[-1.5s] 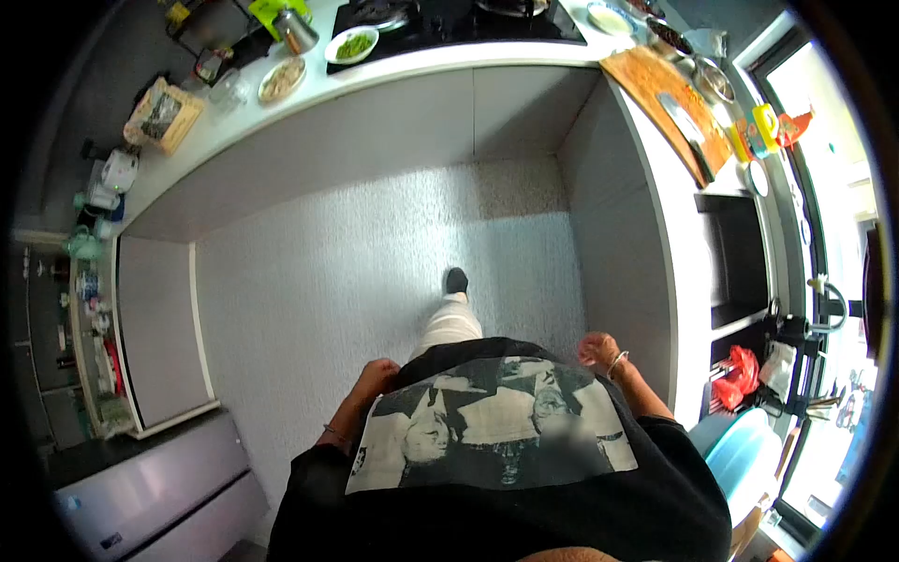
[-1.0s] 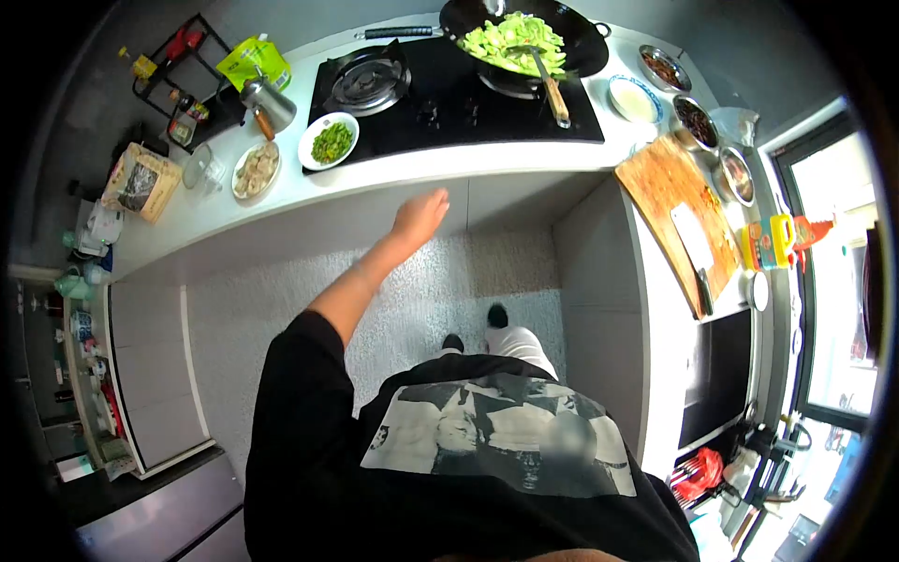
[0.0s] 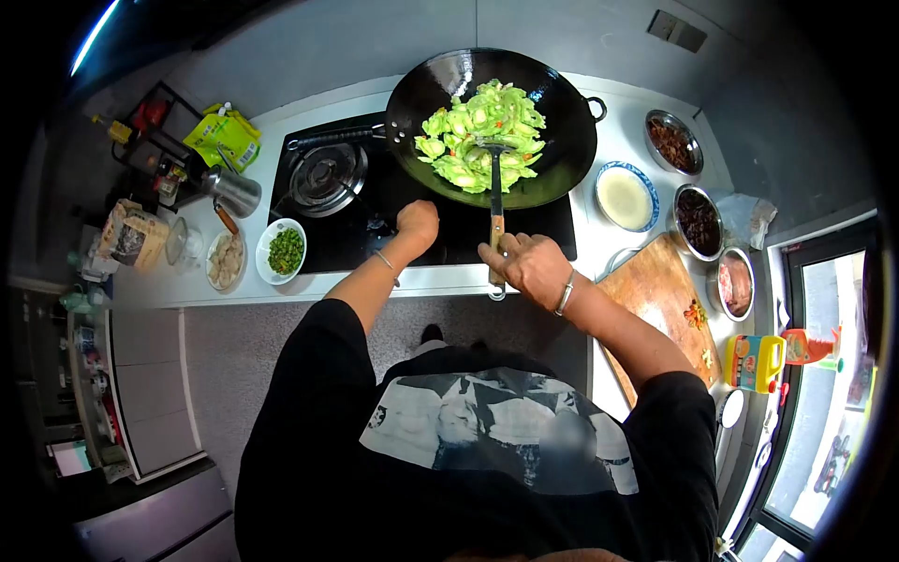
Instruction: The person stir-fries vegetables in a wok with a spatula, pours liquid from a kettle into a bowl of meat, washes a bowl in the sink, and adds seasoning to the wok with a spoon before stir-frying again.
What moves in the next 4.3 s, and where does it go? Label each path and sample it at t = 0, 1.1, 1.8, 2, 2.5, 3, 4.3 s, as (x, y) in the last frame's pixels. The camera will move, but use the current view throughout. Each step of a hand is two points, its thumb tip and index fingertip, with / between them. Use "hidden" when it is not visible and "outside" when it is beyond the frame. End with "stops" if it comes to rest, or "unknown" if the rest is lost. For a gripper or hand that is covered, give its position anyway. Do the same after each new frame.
metal spatula with wooden handle: (496, 208) (508, 112) (510, 123) (585, 99) (556, 114) (498, 73) (601, 107)
left hand: (438, 218)/(427, 217) (430, 216)/(430, 218) (426, 215)/(428, 219) (426, 216)/(429, 219) (438, 219)/(429, 220) (430, 217)/(430, 221) (437, 233)/(409, 223)
right hand: (503, 269)/(487, 245) (510, 117)/(508, 111) (514, 135)/(512, 121) (599, 77)/(597, 81) (588, 102)/(580, 102) (532, 55)/(523, 56) (622, 73)/(619, 89)

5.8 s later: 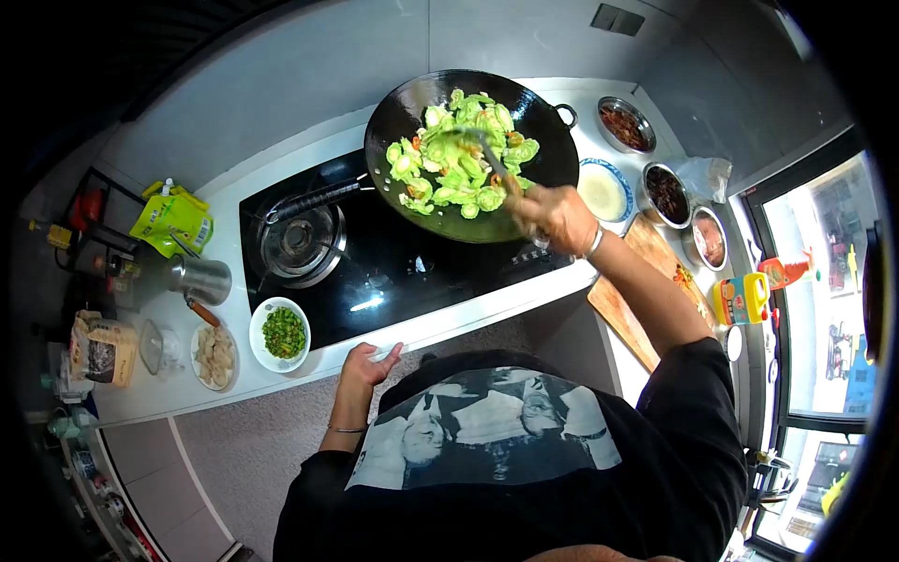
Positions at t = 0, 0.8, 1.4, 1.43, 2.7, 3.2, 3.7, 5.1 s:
metal spatula with wooden handle: (496, 166) (524, 174) (523, 154) (519, 152) (531, 247) (525, 239) (518, 211) (518, 211)
steel long-spout kettle with brown handle: (199, 278) (199, 278) (199, 278) (199, 278) (199, 278) (199, 278) (188, 279) (724, 227)
left hand: (375, 346)/(383, 344) (376, 348)/(390, 345) (376, 349)/(392, 351) (376, 349)/(392, 351) (384, 382)/(391, 381) (226, 339)/(220, 341) (187, 294)/(185, 292) (782, 186)/(756, 206)
right hand: (526, 217)/(515, 204) (547, 147)/(549, 161) (545, 144)/(549, 154) (540, 148)/(543, 157) (537, 292)/(536, 270) (537, 298)/(536, 270) (592, 307)/(592, 287) (697, 393)/(690, 394)

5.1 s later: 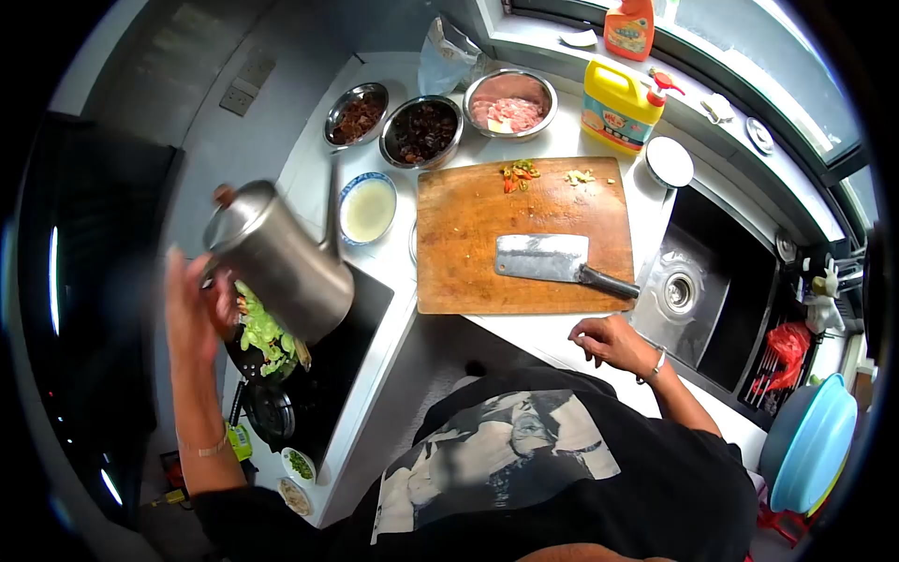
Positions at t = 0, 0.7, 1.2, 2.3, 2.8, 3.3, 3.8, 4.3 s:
steel long-spout kettle with brown handle: (281, 264) (401, 84) (432, 62) (412, 82) (392, 101) (486, 91) (524, 102) (534, 105)
steel bowl of raw sliced meat: (510, 105) (510, 105) (510, 105) (507, 99) (516, 104) (655, 214) (721, 303) (745, 287)
left hand: (176, 252)/(220, 268) (415, 28)/(375, 60) (477, 33)/(433, 40) (389, 42)/(368, 80) (354, 68)/(352, 106) (445, 65)/(460, 97) (484, 82)/(494, 106) (726, 286)/(707, 256)
right hand: (581, 338)/(577, 342) (612, 325)/(604, 326) (617, 308)/(608, 310) (533, 113)/(539, 120) (558, 118)/(561, 119) (698, 259)/(699, 257) (736, 346)/(734, 355) (756, 316)/(758, 327)

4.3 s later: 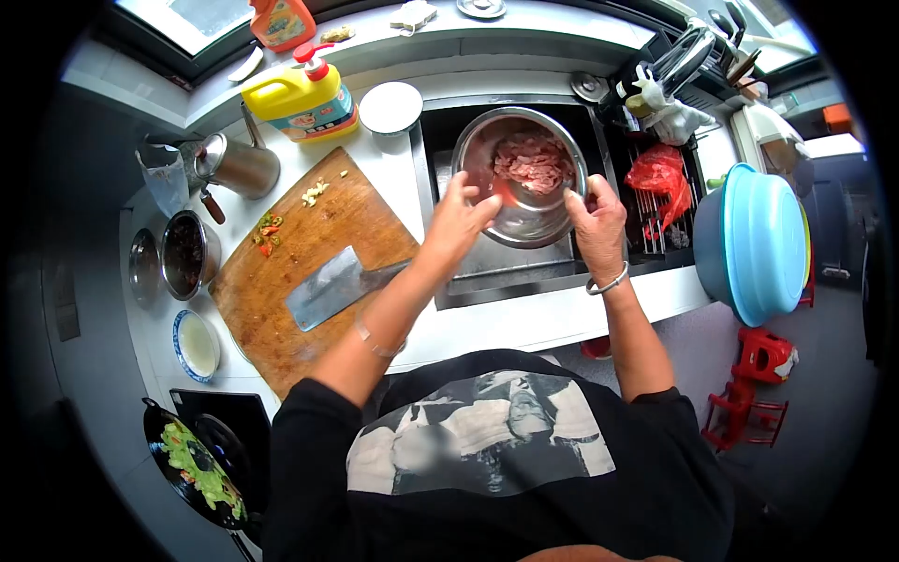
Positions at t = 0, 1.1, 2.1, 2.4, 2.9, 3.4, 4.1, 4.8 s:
steel bowl of raw sliced meat: (520, 177) (545, 160) (562, 171) (558, 174) (552, 179) (526, 200) (621, 236) (666, 254)
left hand: (499, 193)/(468, 175) (544, 135)/(554, 143) (555, 148)/(568, 154) (553, 148)/(562, 155) (548, 149)/(558, 156) (543, 158)/(557, 164) (620, 147)/(619, 165) (589, 130)/(593, 133)
right hand: (570, 193)/(582, 201) (570, 213)/(576, 214) (575, 226)/(584, 229) (571, 227)/(579, 229) (567, 224)/(574, 226) (563, 221)/(573, 220) (647, 263)/(648, 259) (681, 295)/(681, 283)

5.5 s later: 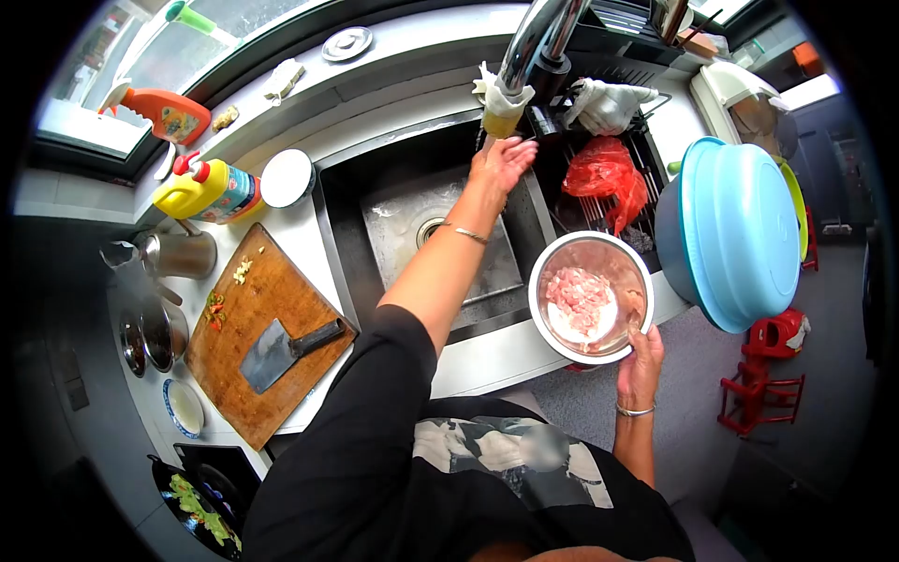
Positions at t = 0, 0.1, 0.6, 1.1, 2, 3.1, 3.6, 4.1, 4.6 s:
steel long-spout kettle with brown handle: (180, 254) (180, 254) (180, 254) (180, 254) (180, 254) (149, 256) (102, 330) (115, 337) (116, 316)
steel bowl of raw sliced meat: (591, 298) (597, 300) (595, 301) (600, 299) (499, 315) (226, 289) (191, 262) (192, 256) (193, 254)
left hand: (503, 139)/(514, 140) (496, 152)/(499, 150) (498, 138)/(506, 152) (518, 127)/(528, 143) (408, 224)/(414, 215) (142, 281)/(145, 281) (88, 339)/(89, 342) (99, 327)/(100, 331) (103, 295)/(103, 301)
right hand: (634, 327)/(634, 317) (639, 329)/(640, 317) (637, 331)/(638, 316) (640, 330)/(642, 315) (570, 342)/(571, 309) (239, 292)/(240, 283) (196, 259)/(203, 262) (196, 252)/(207, 259) (190, 317)/(189, 316)

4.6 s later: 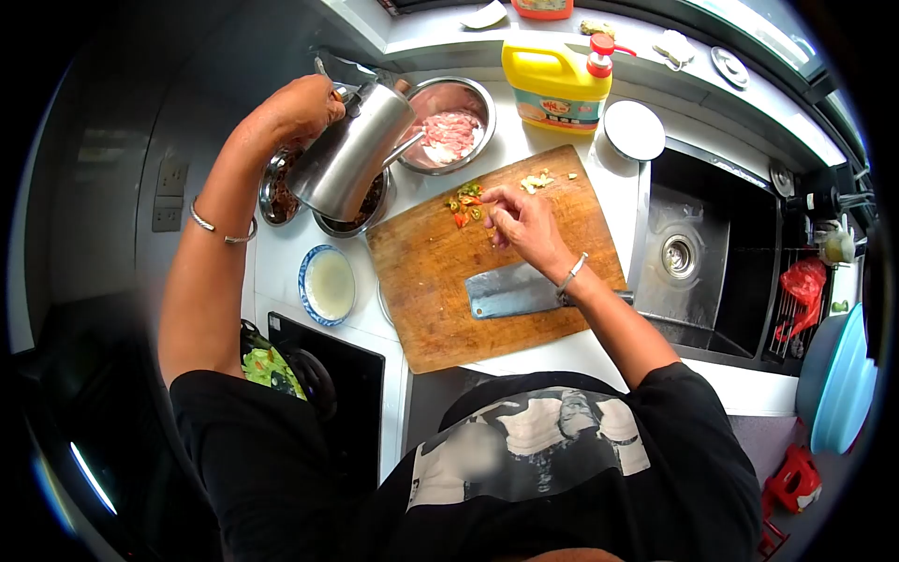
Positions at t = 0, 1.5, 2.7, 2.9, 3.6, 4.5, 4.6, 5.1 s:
steel long-spout kettle with brown handle: (351, 152) (363, 117) (377, 103) (390, 111) (386, 108) (390, 155) (398, 169) (390, 419)
left hand: (330, 114)/(325, 121) (347, 78)/(337, 88) (364, 70)/(354, 77) (374, 78)/(367, 85) (375, 70)/(370, 77) (369, 119)/(360, 136) (361, 149)/(360, 163) (381, 437)/(381, 440)
right hand: (494, 209)/(485, 204) (395, 140)/(440, 83) (410, 122)/(444, 73) (418, 132)/(454, 84) (420, 131)/(456, 83) (424, 149)/(429, 89) (424, 170)/(416, 113) (512, 266)/(486, 257)

